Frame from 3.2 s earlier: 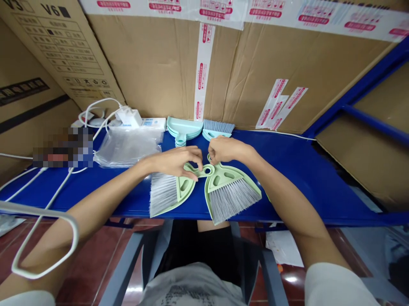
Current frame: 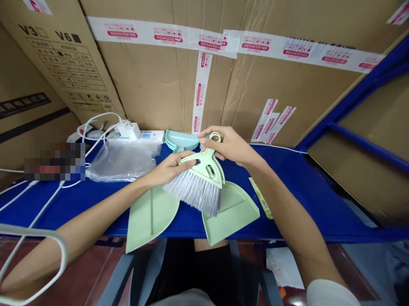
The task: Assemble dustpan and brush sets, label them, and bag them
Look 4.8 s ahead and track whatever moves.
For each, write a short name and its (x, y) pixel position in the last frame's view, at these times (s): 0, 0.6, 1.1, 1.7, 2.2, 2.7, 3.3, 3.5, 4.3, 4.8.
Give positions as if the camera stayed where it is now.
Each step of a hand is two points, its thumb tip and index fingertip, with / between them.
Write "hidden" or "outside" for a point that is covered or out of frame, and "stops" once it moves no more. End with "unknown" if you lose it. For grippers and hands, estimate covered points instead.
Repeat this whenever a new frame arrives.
light green dustpan: (153, 214) (153, 214) (153, 214) (153, 214) (153, 214) (153, 214) (148, 214) (153, 217) (165, 231) (166, 209)
green brush with gray bristles: (199, 178) (216, 144) (212, 145) stops
green brush with gray bristles: (213, 173) (216, 142) (213, 141) stops
left hand: (197, 159)/(202, 158) (185, 160)/(188, 155) (182, 158)/(188, 153) (182, 161)/(187, 150) (184, 156)/(186, 150) (184, 155)/(186, 149) (186, 194)/(191, 189) (193, 189)/(193, 187) (182, 199)/(190, 190) (173, 184)/(180, 179)
right hand: (194, 139)/(200, 139) (212, 152)/(211, 153) (210, 162)/(207, 158) (212, 158)/(209, 149) (214, 158)/(212, 149) (213, 157)/(212, 147) (212, 174)/(198, 174) (215, 171)/(207, 177) (194, 178)/(193, 170) (204, 162)/(201, 161)

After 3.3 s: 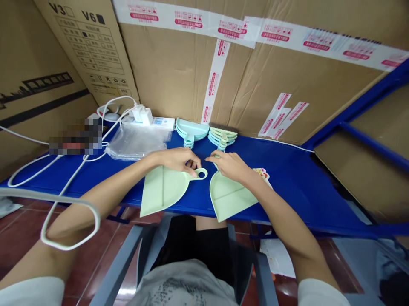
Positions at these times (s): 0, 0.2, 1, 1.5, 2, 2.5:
light green dustpan: (166, 186) (170, 188) (180, 199) (187, 178) (195, 155) (194, 138)
light green dustpan: (231, 194) (235, 199) hidden hidden (187, 163) (195, 142)
left hand: (195, 178)/(199, 174) (202, 173)/(201, 173) (192, 180)/(198, 174) (185, 166)/(190, 163) (176, 129)/(181, 125) (189, 132)/(189, 127)
right hand: (219, 163)/(206, 161) (222, 160)/(214, 164) (203, 164)/(202, 157) (215, 148)/(211, 148) (227, 138)/(221, 134) (223, 139)/(222, 136)

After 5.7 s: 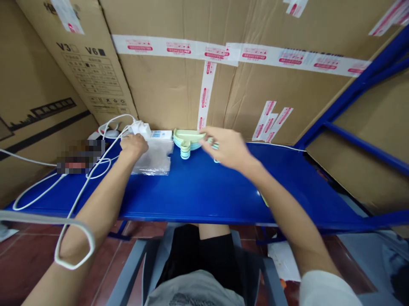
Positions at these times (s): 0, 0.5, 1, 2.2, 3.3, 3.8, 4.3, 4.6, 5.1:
left hand: (158, 139)/(145, 138) (146, 141)/(135, 143) (144, 132)/(138, 137) (189, 146)/(188, 142) (188, 147)/(183, 148) (189, 150)/(183, 148) stops
right hand: (202, 142)/(200, 136) (253, 179)/(251, 167) (249, 165)/(251, 153) (264, 139)/(260, 138) (272, 142)/(268, 146) (277, 138)/(271, 142) (269, 136)/(265, 142) (266, 134)/(263, 143) (261, 136)/(259, 145)

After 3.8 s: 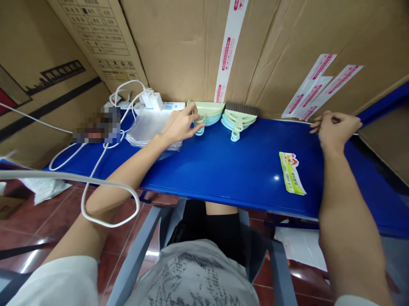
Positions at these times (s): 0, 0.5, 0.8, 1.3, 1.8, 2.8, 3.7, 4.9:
light green dustpan: (207, 110) (207, 110) (207, 110) (207, 110) (207, 110) (232, 156) (257, 160) (203, 156)
light green dustpan: (207, 113) (207, 113) (207, 113) (207, 113) (207, 113) (230, 159) (255, 163) (250, 159)
left hand: (205, 125)/(198, 123) (205, 125)/(198, 123) (206, 126)/(198, 123) (205, 127)/(199, 123) (205, 127)/(197, 125) (229, 208)/(227, 219) (261, 196)/(262, 201) (192, 112)/(190, 112)
right hand: (325, 113)/(315, 118) (315, 109)/(305, 118) (311, 106)/(303, 119) (303, 109)/(297, 122) (290, 110)/(289, 125) (295, 110)/(291, 124) (286, 111)/(278, 110) (239, 140)/(240, 136)

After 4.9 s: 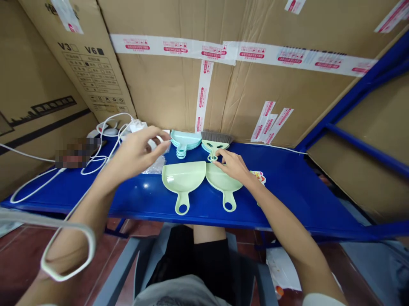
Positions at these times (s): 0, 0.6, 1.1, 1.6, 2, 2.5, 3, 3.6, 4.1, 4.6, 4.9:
green brush with gray bristles: (215, 145) (215, 145) (215, 145) (215, 145) (215, 145) (215, 145) (215, 145) (218, 137) (222, 115) (177, 134) (185, 127)
green brush with gray bristles: (216, 143) (216, 143) (216, 143) (216, 143) (216, 143) (216, 143) (216, 143) (220, 133) (241, 122) (205, 133) (237, 137)
left hand: (172, 141)/(171, 141) (161, 155)/(161, 140) (184, 154)/(190, 153) (192, 171)/(199, 171) (193, 171)/(199, 171) (193, 162)/(201, 159) (184, 156)/(191, 149) (189, 153)/(191, 142) (191, 148)/(197, 138) (190, 142)/(193, 143) (185, 140)/(177, 135)
right hand: (215, 161)/(216, 158) (213, 162)/(210, 153) (222, 161)/(226, 161) (221, 175)/(223, 167) (220, 175)/(223, 167) (213, 164)/(209, 166) (212, 166)/(209, 163) (222, 151)/(219, 141) (226, 158)/(217, 140) (206, 172)/(193, 161) (265, 130)/(272, 120)

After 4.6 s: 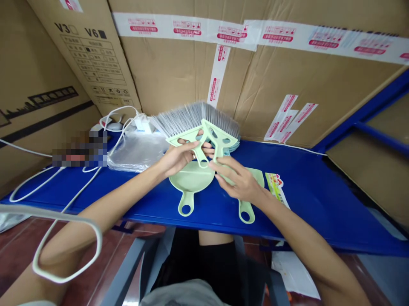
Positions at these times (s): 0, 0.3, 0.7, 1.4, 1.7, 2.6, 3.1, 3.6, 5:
green brush with gray bristles: (185, 132) (194, 124) (200, 147) (203, 151) (204, 151) (206, 138) (207, 135) hidden (188, 177)
green brush with gray bristles: (219, 131) (253, 136) (253, 139) (233, 146) (232, 146) (236, 137) (237, 136) (261, 164) (240, 181)
left hand: (201, 142)/(204, 142) (196, 139)/(186, 133) (198, 149)/(192, 148) (202, 153)/(195, 154) (202, 153)/(197, 152) (191, 138)/(194, 134) (189, 130)/(187, 130) unknown
right hand: (220, 176)/(206, 164) (293, 128)/(301, 116) (293, 125)/(292, 130) (267, 135)/(264, 136) (267, 135)/(264, 133) (270, 134)/(270, 131) (255, 138)/(262, 137) (271, 197)/(272, 190) (251, 211)/(238, 194)

